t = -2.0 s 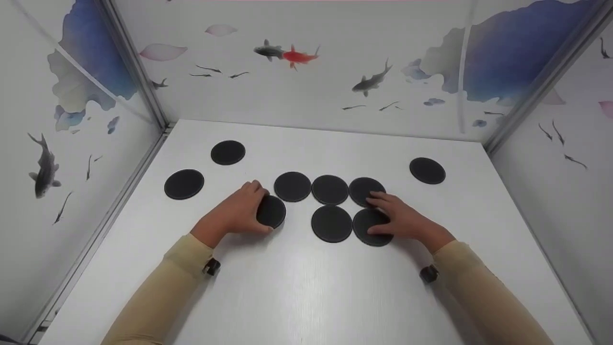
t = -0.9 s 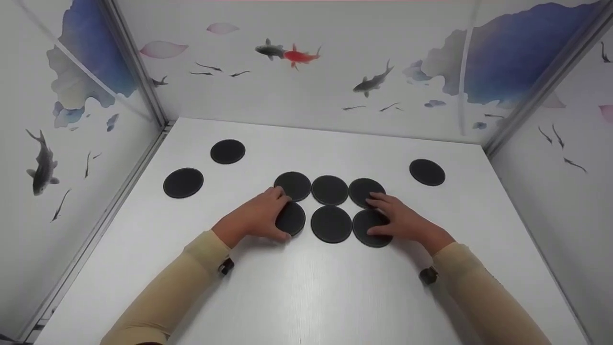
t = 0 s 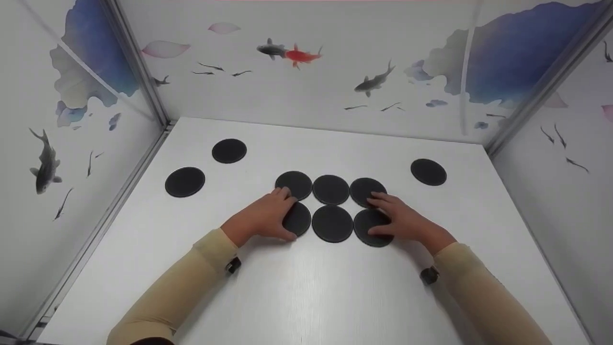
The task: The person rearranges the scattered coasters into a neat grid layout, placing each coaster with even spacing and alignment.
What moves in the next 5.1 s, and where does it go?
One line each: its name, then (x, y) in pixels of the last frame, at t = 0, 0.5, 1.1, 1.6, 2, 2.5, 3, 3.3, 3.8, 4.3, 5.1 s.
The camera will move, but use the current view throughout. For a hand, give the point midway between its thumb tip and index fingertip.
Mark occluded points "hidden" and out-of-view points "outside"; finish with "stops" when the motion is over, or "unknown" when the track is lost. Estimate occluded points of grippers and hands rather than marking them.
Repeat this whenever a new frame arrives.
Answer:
left hand: (301, 219) (301, 220) (301, 220) (302, 221) (302, 221) (283, 203) (230, 174) (200, 171) (193, 174) (194, 180) (195, 183)

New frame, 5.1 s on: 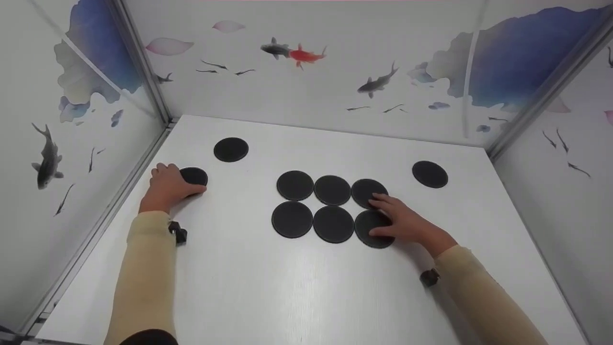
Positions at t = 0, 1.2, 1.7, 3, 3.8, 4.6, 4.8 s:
round black coaster: (190, 181) (227, 189) (253, 207) (283, 251) (286, 259) stops
left hand: (196, 181) (234, 192) (261, 209) (290, 251) (295, 260) stops

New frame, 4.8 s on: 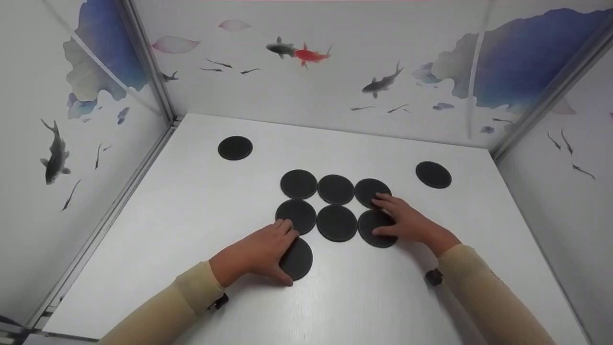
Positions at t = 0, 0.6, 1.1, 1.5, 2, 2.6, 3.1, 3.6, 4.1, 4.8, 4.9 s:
left hand: (301, 259) (302, 260) (301, 259) (299, 242) (273, 195) (246, 153) (244, 145) (245, 148) stops

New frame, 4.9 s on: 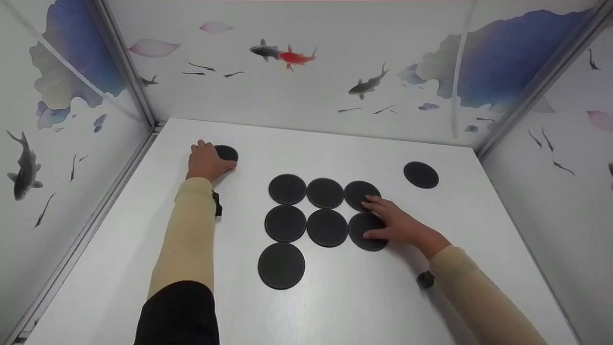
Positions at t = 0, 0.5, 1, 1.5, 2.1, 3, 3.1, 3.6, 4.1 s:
round black coaster: (222, 155) (226, 156) (229, 157) (239, 159) (255, 161) (289, 186) (291, 189) (305, 200) (312, 208)
left hand: (228, 157) (232, 157) (235, 159) (245, 160) (262, 164) (296, 187) (298, 189) (312, 201) (318, 209)

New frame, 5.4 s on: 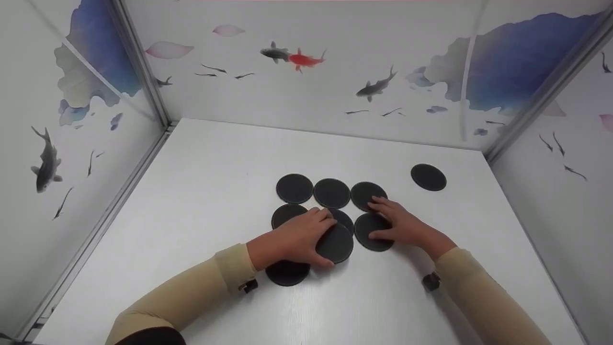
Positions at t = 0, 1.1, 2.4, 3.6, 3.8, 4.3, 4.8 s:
round black coaster: (332, 243) (335, 263) (334, 269) stops
left hand: (339, 242) (342, 266) (341, 269) (341, 271) (338, 265) (313, 238) (302, 218)

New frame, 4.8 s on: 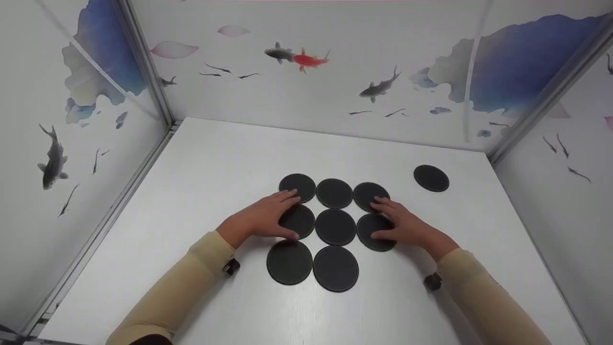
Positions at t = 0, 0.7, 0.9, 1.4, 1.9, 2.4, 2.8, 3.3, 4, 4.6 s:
left hand: (304, 217) (304, 202) unknown

